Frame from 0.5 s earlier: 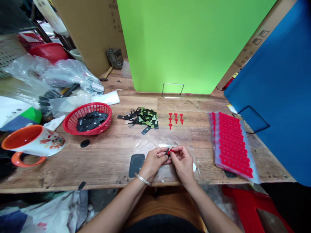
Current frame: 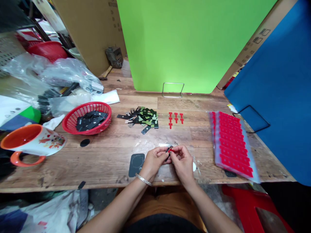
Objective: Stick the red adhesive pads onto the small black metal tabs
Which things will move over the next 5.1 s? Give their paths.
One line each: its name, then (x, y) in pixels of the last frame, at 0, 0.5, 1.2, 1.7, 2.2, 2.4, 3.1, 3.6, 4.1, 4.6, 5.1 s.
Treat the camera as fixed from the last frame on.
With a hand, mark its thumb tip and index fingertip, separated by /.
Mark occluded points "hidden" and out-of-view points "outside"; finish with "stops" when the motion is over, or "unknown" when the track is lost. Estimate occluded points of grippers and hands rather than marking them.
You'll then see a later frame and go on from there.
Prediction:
small black metal tab: (168, 151) (169, 152) (171, 153) (171, 154) (170, 155) (145, 138) hidden hidden hidden hidden hidden
red T-shaped adhesive pad: (171, 150) (171, 151) (172, 150) (175, 148) (173, 151) (148, 135) hidden hidden hidden hidden hidden
small black metal tab: (146, 129) (146, 129) (146, 129) (146, 129) (146, 129) (146, 129) (145, 129) (147, 138) (159, 151) (157, 154) (155, 154)
left hand: (172, 154)/(171, 150) (173, 153)/(171, 150) (174, 154)/(173, 151) (175, 155)/(174, 150) (174, 155)/(173, 151) (147, 139)/(147, 134) (146, 132)/(143, 130) (145, 139)/(142, 138) (158, 149)/(160, 147) (162, 155)/(163, 152) (158, 153)/(157, 153)
right hand: (171, 151)/(173, 151) (176, 151)/(175, 151) (176, 149)/(176, 151) (175, 149)/(176, 147) (177, 147)/(175, 155) (177, 146)/(172, 150) (175, 149)/(172, 156) (172, 150)/(169, 150) (167, 158)/(161, 153) (166, 152)/(163, 147) (173, 127)/(171, 126)

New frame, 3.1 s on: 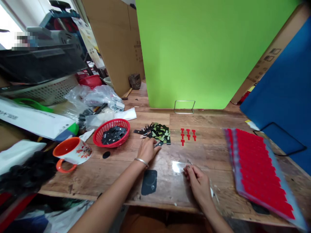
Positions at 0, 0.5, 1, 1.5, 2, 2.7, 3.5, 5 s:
small black metal tab: (158, 144) (161, 153) (173, 168) (170, 172) (169, 171) (176, 139) (176, 138) (179, 168)
red T-shaped adhesive pad: (183, 142) (183, 142) (183, 142) (183, 142) (183, 142) (183, 141) (188, 142) (183, 167)
left hand: (160, 147)/(157, 145) (159, 155)/(156, 153) (172, 166)/(173, 164) (176, 173)/(176, 170) (172, 170)/(170, 170) (179, 138)/(177, 138) (179, 139)/(178, 137) (183, 175)/(184, 167)
right hand: (188, 168)/(186, 175) (185, 168)/(183, 169) (180, 177)/(175, 170) (179, 170)/(176, 164) (186, 143)/(184, 142) (186, 142)/(183, 142) (189, 141)/(189, 142) (182, 168)/(185, 167)

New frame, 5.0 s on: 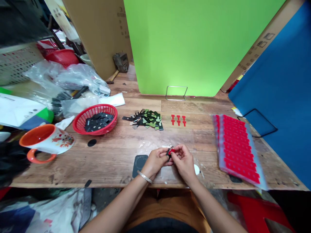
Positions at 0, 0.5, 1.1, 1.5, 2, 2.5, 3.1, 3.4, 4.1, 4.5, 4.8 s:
red T-shaped adhesive pad: (173, 151) (173, 151) (172, 150) (173, 151) (171, 152) (171, 151) (170, 150) (168, 149) (170, 146) (167, 148) (164, 148)
left hand: (172, 158)/(174, 151) (173, 159)/(174, 151) (172, 158)/(174, 150) (174, 157)/(174, 150) (175, 153)/(174, 151) (174, 153)/(174, 151) (173, 152)/(174, 150) (172, 153)/(172, 147) (173, 153)/(173, 146) (172, 154)/(172, 149) (168, 154)/(169, 150)
right hand: (172, 152)/(174, 151) (172, 152)/(175, 151) (172, 152)/(174, 151) (172, 152)/(174, 151) (174, 151)/(174, 151) (175, 149)/(174, 150) (174, 149)/(174, 149) (173, 148)/(173, 148) (170, 146)/(170, 146) (172, 143)/(170, 150) (170, 144)/(167, 154)

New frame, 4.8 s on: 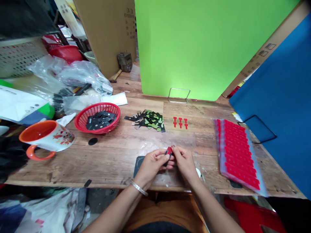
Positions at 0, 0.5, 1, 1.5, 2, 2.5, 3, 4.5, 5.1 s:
pile of black metal tabs: (148, 120) (148, 120) (144, 119) (141, 120) (141, 121) (145, 121) stops
left hand: (172, 156)/(172, 153) (123, 122)/(120, 114) (138, 159)/(138, 148) (137, 159)/(138, 148) (138, 159)/(138, 149) (139, 158)/(139, 149) (140, 158)/(139, 148) stops
right hand: (173, 146)/(170, 156) (168, 148)/(164, 152) (152, 127)/(156, 117) (140, 122)/(149, 115) (137, 126)/(147, 117) (184, 150)/(186, 139) (192, 162)/(194, 150) stops

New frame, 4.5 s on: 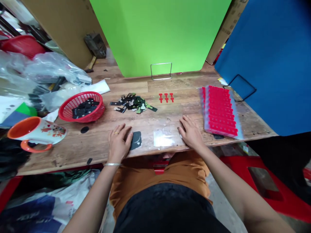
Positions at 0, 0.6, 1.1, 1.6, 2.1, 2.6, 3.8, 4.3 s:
small black metal tab: (152, 108) (152, 108) (151, 109) (146, 109) (145, 121) (147, 126) (161, 106) (160, 106)
left hand: (133, 133)/(131, 127) (131, 134)/(130, 128) (148, 108)/(149, 104) (144, 106)/(142, 107) (142, 118)/(139, 114) (145, 126)/(149, 122) (163, 102)/(163, 101) (164, 101)/(161, 101)
right hand: (181, 128)/(180, 120) (180, 128)/(179, 120) (179, 128)/(178, 120) (180, 132)/(178, 124) (172, 130)/(169, 123) (164, 128)/(160, 127) unknown

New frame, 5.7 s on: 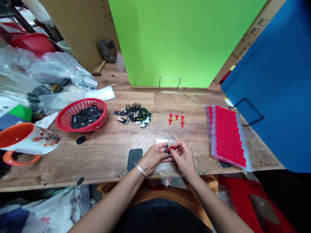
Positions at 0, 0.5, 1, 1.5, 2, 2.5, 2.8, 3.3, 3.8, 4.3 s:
red T-shaped adhesive pad: (172, 148) (171, 148) (171, 147) (170, 147) (169, 147) (169, 147) (169, 146) (168, 142) hidden hidden
left hand: (173, 157)/(173, 145) (173, 157)/(174, 145) (173, 151)/(173, 144) (174, 152)/(175, 144) (175, 152)/(174, 144) (174, 151)/(175, 143) (173, 151)/(173, 144) (168, 144)/(171, 144) unknown
right hand: (171, 149)/(173, 148) (171, 149)/(173, 148) (171, 149)/(172, 148) (174, 145)/(174, 146) (175, 145)/(173, 146) (173, 145)/(176, 141) (172, 142)/(171, 145) (178, 141)/(173, 146) stops

